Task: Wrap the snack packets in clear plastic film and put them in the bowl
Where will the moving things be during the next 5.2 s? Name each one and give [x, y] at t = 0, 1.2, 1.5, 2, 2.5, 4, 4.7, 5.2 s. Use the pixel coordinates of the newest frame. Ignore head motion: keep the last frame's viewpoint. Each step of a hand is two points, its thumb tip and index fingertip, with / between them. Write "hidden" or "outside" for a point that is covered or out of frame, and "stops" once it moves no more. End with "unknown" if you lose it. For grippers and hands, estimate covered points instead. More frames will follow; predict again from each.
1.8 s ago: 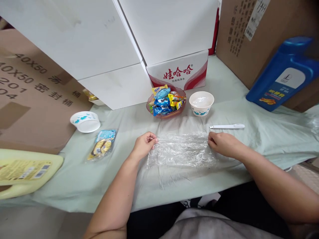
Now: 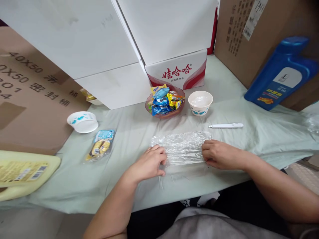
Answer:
left hand: [164, 172]/[162, 165] [157, 142]/[156, 143] [161, 141]/[160, 133] [176, 157]/[174, 139] [192, 168]/[191, 152] [172, 141]/[172, 135] [183, 157]/[185, 143] [184, 158]/[188, 156]
right hand: [208, 159]/[210, 164] [204, 136]/[207, 136] [193, 152]/[192, 138] [207, 158]/[199, 138] [213, 153]/[212, 156] [189, 157]/[181, 144] [188, 164]/[186, 164] [192, 161]/[192, 163]

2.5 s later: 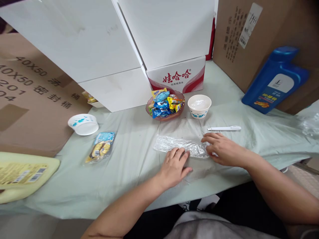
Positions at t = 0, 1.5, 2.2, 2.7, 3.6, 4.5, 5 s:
clear plastic film sheet: [182, 146] [179, 151] [181, 153] [186, 154] [191, 151] [197, 102] hidden
left hand: [192, 170]/[191, 154] [172, 144]/[172, 137] [183, 159]/[185, 145] [183, 160]/[188, 159] [184, 161]/[188, 160] [179, 155]/[182, 153] [136, 136]/[132, 132]
right hand: [213, 155]/[211, 158] [188, 159]/[181, 146] [188, 166]/[186, 166] [192, 163]/[191, 165] [194, 144]/[193, 143] [199, 102]/[197, 104] [198, 106]/[200, 105]

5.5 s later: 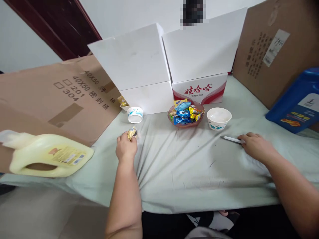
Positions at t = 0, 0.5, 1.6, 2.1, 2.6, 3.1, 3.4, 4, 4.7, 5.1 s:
clear plastic film sheet: [134, 136] [198, 156] [198, 156] [195, 166] [196, 163] [201, 162] [194, 160] [189, 155] [191, 157] [190, 160]
yellow snack packets: [132, 135] [198, 155] [197, 154] [203, 156] [201, 156] [203, 157] [201, 152] [178, 96] [195, 105] [194, 105]
white utility knife: [235, 140] [224, 142] [247, 140] stops
left hand: [136, 138]/[131, 133] [191, 145]/[189, 146] [188, 155]/[188, 153] [175, 145]/[176, 143] [186, 151]/[189, 148] [206, 172]/[209, 156] [197, 156]/[200, 150] [173, 97]/[174, 94] [196, 107]/[198, 100] [193, 106]/[195, 102]
right hand: [244, 143]/[239, 140] [232, 144]/[226, 142] [213, 151]/[213, 152] [226, 148]/[222, 148] [221, 159]/[214, 162] [222, 150]/[217, 150] [215, 156]/[209, 154] [211, 161]/[209, 153] stops

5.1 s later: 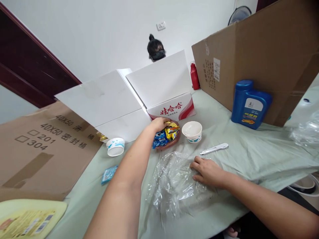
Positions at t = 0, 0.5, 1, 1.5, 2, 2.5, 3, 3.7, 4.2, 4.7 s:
clear plastic film sheet: [175, 183] [178, 181] [186, 186] [194, 196] [190, 197] [186, 192] [188, 190] [187, 183] [185, 183] [183, 177]
left hand: [169, 125]/[170, 121] [168, 120]/[166, 120] [181, 174]/[183, 168] [180, 189]/[185, 181] [164, 173]/[159, 174] [157, 169]/[153, 166] [172, 179]/[171, 166] [169, 178]/[164, 163] [164, 177]/[162, 166] [166, 215]/[168, 212]
right hand: [194, 177]/[192, 169] [194, 176]/[191, 169] [198, 181]/[197, 171] [191, 171]/[188, 155] [194, 171]/[198, 166] [201, 157]/[199, 154] [202, 155]/[199, 149] [196, 166]/[197, 148] [199, 170]/[196, 151] [215, 191]/[206, 190]

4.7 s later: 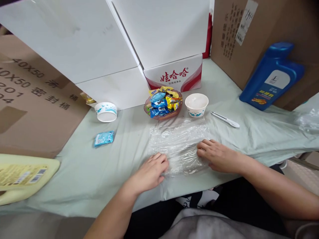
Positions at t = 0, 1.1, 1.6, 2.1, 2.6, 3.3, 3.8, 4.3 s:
clear plastic film sheet: [180, 147] [181, 150] [182, 152] [185, 150] [184, 151] [183, 142] stops
left hand: [162, 176]/[164, 174] [156, 146]/[154, 140] [172, 154]/[172, 142] [172, 160]/[170, 140] [162, 173]/[160, 171] [158, 144]/[157, 139] [182, 163]/[180, 143] [172, 157]/[173, 143]
right hand: [211, 161]/[201, 159] [204, 133]/[203, 130] [191, 150]/[189, 138] [199, 150]/[199, 129] [214, 162]/[209, 155] [208, 134]/[209, 132] [193, 166]/[187, 141] [209, 142]/[205, 140]

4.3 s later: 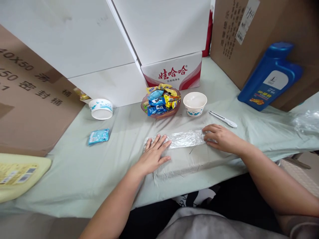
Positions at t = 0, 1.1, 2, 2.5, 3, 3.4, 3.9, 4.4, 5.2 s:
clear plastic film sheet: [180, 139] [173, 153] [174, 154] [179, 159] [179, 152] [180, 150] [178, 149] [182, 139] [190, 100]
left hand: [169, 156]/[171, 142] [167, 145]/[163, 137] [173, 150]/[173, 142] [177, 155]/[180, 152] [172, 155]/[178, 142] [175, 154]/[180, 151] [178, 159]/[180, 159] [174, 151]/[175, 153] [174, 151]/[174, 153]
right hand: [207, 141]/[203, 140] [185, 168]/[184, 169] [182, 170]/[178, 165] [184, 173]/[188, 175] [181, 144]/[184, 144] [180, 144]/[183, 144] [183, 152]/[180, 151] [188, 138]/[185, 140] [190, 100]/[190, 99]

